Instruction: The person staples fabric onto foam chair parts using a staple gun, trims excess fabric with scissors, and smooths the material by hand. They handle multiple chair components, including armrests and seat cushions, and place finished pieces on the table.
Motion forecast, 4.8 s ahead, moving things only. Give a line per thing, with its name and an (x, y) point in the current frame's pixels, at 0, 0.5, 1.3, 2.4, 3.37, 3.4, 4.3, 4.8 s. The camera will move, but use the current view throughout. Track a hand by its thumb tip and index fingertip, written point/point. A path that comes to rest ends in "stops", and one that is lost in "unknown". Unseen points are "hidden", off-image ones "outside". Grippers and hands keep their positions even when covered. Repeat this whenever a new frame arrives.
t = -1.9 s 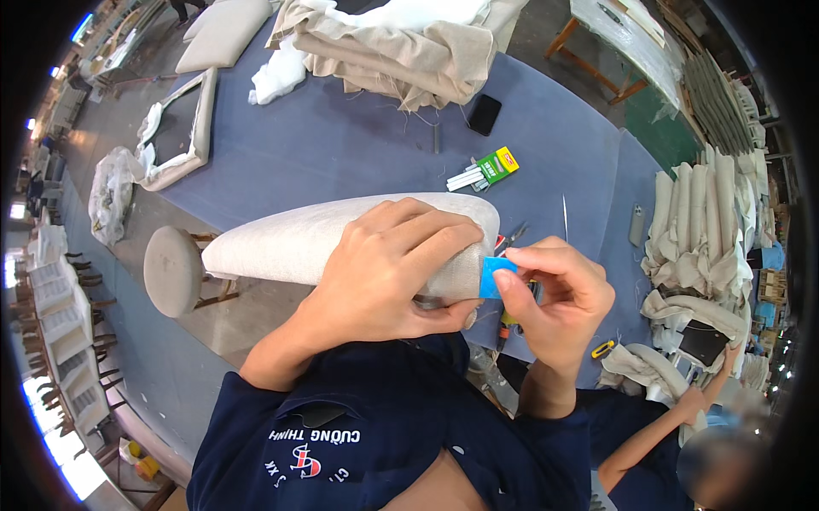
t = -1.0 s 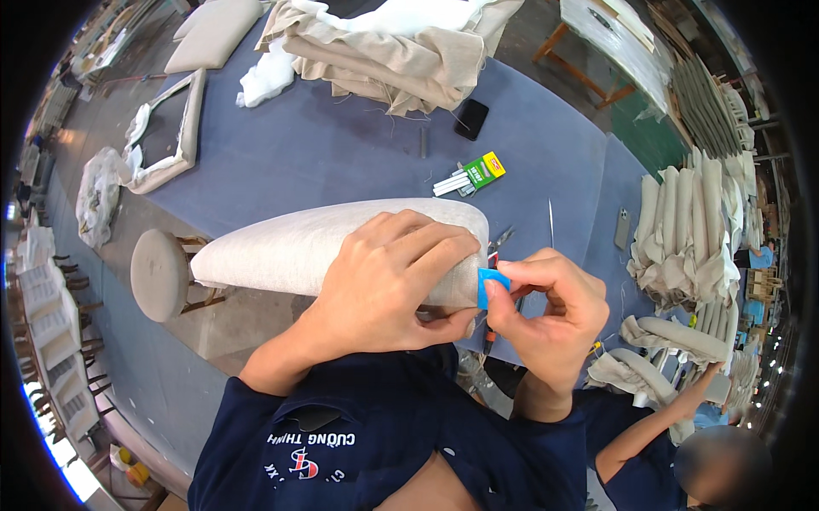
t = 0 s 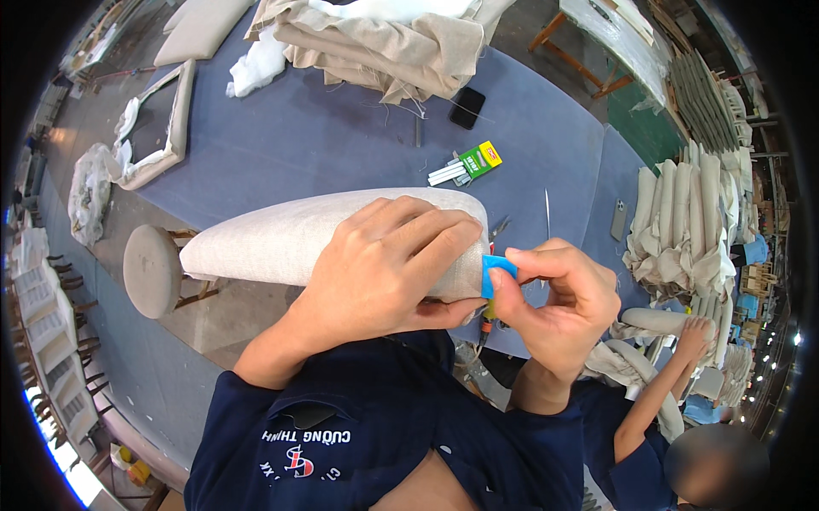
beige fabric-covered seat cushion: (335, 243) (365, 242) (368, 190) (200, 212) (265, 202) (266, 206) (217, 229) (226, 227)
small blue plastic scraper: (496, 273) (488, 274) (514, 248) stops
yellow pneumatic staple gun: (490, 310) (490, 310) (490, 310) (490, 310) (490, 310) (490, 310) (506, 282) (340, 321)
left hand: (456, 295)/(476, 227) (451, 297)/(467, 235) (273, 158)/(265, 110) (158, 272)/(130, 216) (158, 229)/(141, 178) (137, 232)/(128, 188) (159, 254)/(155, 197) (189, 250)/(153, 204)
right hand: (492, 270)/(511, 254) (487, 277)/(501, 263) (480, 227)/(483, 221) (187, 244)/(171, 225) (195, 275)/(178, 261) (185, 283)/(168, 272) (497, 279)/(526, 268) (386, 301)/(391, 252)

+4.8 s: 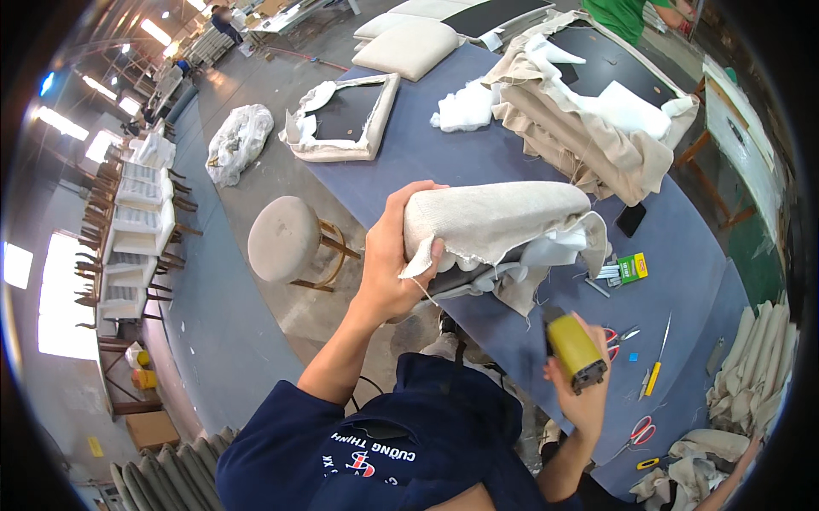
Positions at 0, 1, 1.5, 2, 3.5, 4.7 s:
beige fabric-covered seat cushion: (496, 240) (492, 244) (505, 254) (507, 256) (491, 236) (562, 239)
yellow pneumatic staple gun: (573, 350) (502, 349) (508, 360) (506, 362) (585, 303) hidden
left hand: (441, 240)/(429, 182) (436, 259)/(433, 200) (448, 268)/(448, 208) (451, 274)/(449, 213) (456, 200)/(447, 145) (493, 179)/(481, 133)
right hand: (557, 358)/(577, 319) (456, 357)/(490, 291) (465, 368)/(500, 304) (462, 372)/(500, 305) (559, 311)/(582, 278) (627, 364)/(634, 357)

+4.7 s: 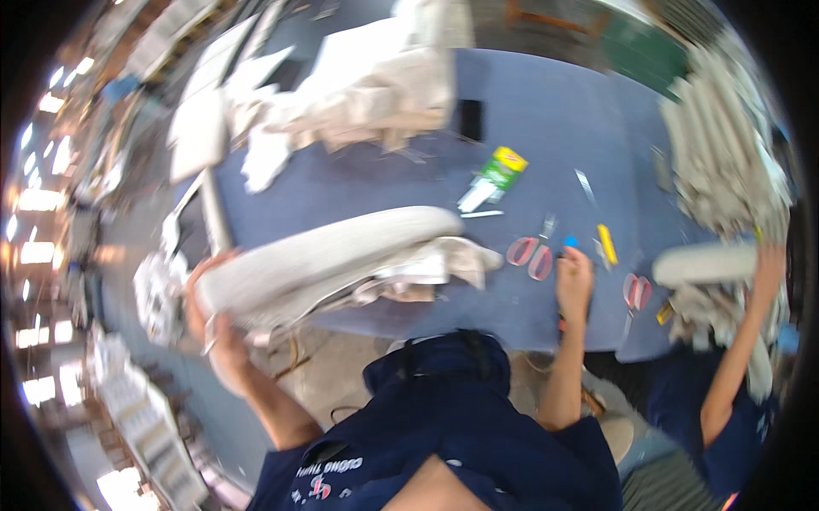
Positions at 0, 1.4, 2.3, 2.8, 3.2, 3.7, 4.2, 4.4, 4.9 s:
beige fabric-covered seat cushion: (343, 266) (319, 269) (344, 301) (354, 328) (367, 334) (369, 334) (367, 334) (369, 331) (361, 328)
left hand: (220, 311)/(211, 255) (261, 251)/(280, 188) (220, 374)/(215, 330) (393, 381)/(340, 355) (405, 370)/(378, 359) (407, 379)/(394, 367) (416, 386)/(404, 362) (420, 394)/(407, 357) (418, 403)/(419, 342)
right hand: (565, 261)/(568, 249) (318, 277)/(295, 264) (358, 309)/(364, 257) (418, 359)/(393, 327) (414, 376)/(403, 358) (426, 375)/(425, 367) (423, 396)/(434, 363) (429, 380)/(445, 333) (440, 372)/(448, 333)

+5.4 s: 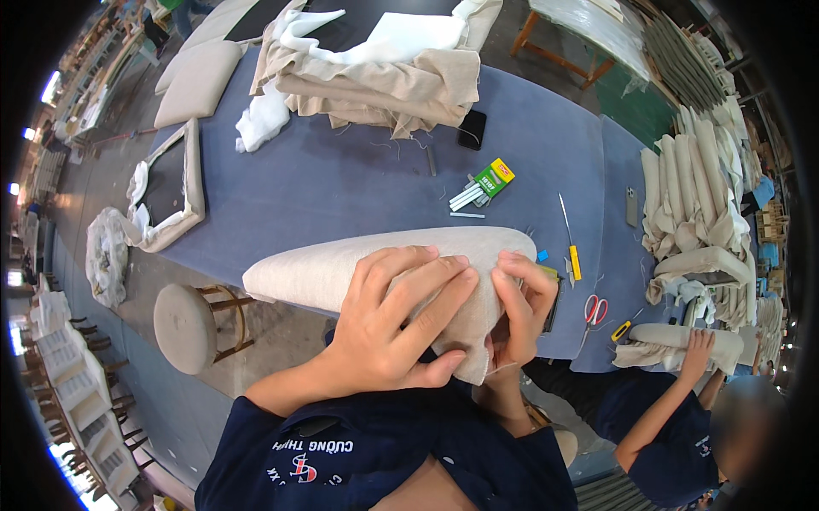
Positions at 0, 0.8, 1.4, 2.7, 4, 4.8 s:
beige fabric-covered seat cushion: (403, 281) (413, 293) (425, 296) (389, 241) (501, 271) (460, 261)
left hand: (465, 353)/(461, 278) (436, 376)/(455, 319) (423, 391)/(440, 340) (252, 290)/(237, 197) (374, 302)/(421, 236) (382, 315)/(406, 271)
right hand: (462, 323)/(487, 273) (459, 359)/(475, 327) (443, 377)/(453, 355) (386, 267)/(394, 238) (451, 259)/(437, 219) (458, 272)/(441, 219)

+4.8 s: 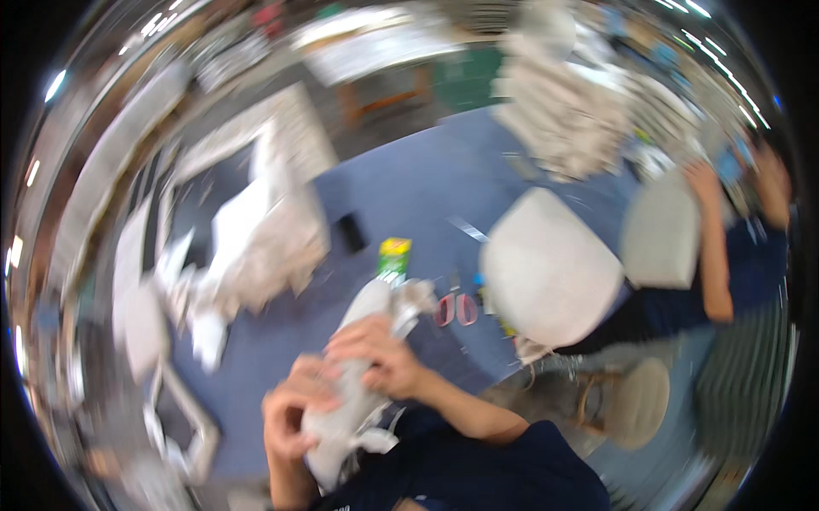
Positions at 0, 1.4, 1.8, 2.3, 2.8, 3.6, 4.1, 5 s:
beige fabric-covered seat cushion: (358, 377) (268, 427) (273, 394) (278, 378) stops
left hand: (320, 447)/(326, 408) (234, 444)/(199, 445) (212, 410)/(207, 409) (222, 382)/(220, 382) (216, 378)/(222, 385) (220, 365)/(217, 379) (216, 373)/(216, 380) (210, 373)/(183, 354)
right hand: (362, 385)/(335, 353) (254, 411)/(236, 370) (238, 389)/(234, 380) (229, 384)/(225, 378) (234, 388)/(227, 383) (216, 363)/(212, 329) (219, 370)/(215, 334) (233, 384)/(223, 377)

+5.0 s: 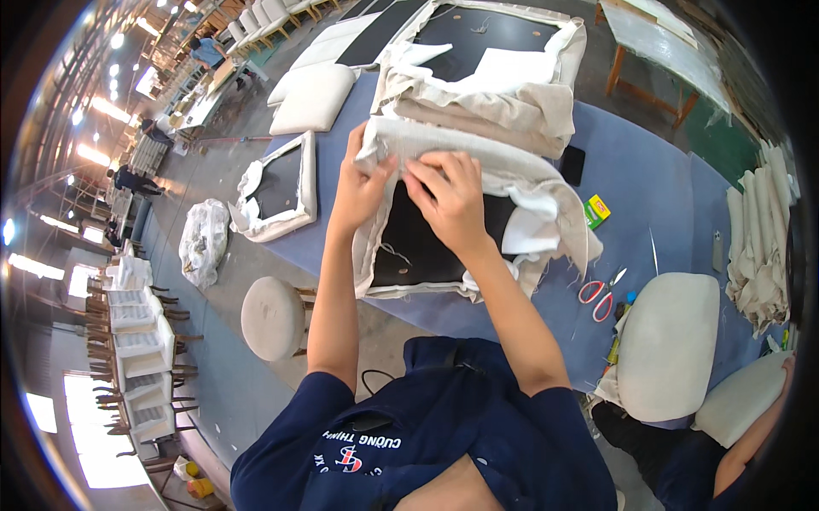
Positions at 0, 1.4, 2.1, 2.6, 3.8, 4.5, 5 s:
beige fabric-covered seat cushion: (461, 215) (465, 222) (463, 220) (459, 216) (470, 206) (478, 223) (482, 219)
yellow pneumatic staple gun: (618, 330) (618, 330) (618, 330) (618, 330) (632, 335) (537, 278) (538, 269)
left hand: (393, 155)/(378, 121) (375, 161)/(361, 141) (361, 171)/(349, 142) (369, 168)/(354, 139) (408, 175)/(391, 131) (462, 222)/(465, 156) (467, 219)/(467, 153)
right hand: (409, 180)/(411, 165) (394, 195)/(392, 184) (593, 311)/(600, 305) (597, 335)/(615, 336) (615, 338)/(636, 309) (539, 278)/(504, 232) (539, 270)/(504, 224)

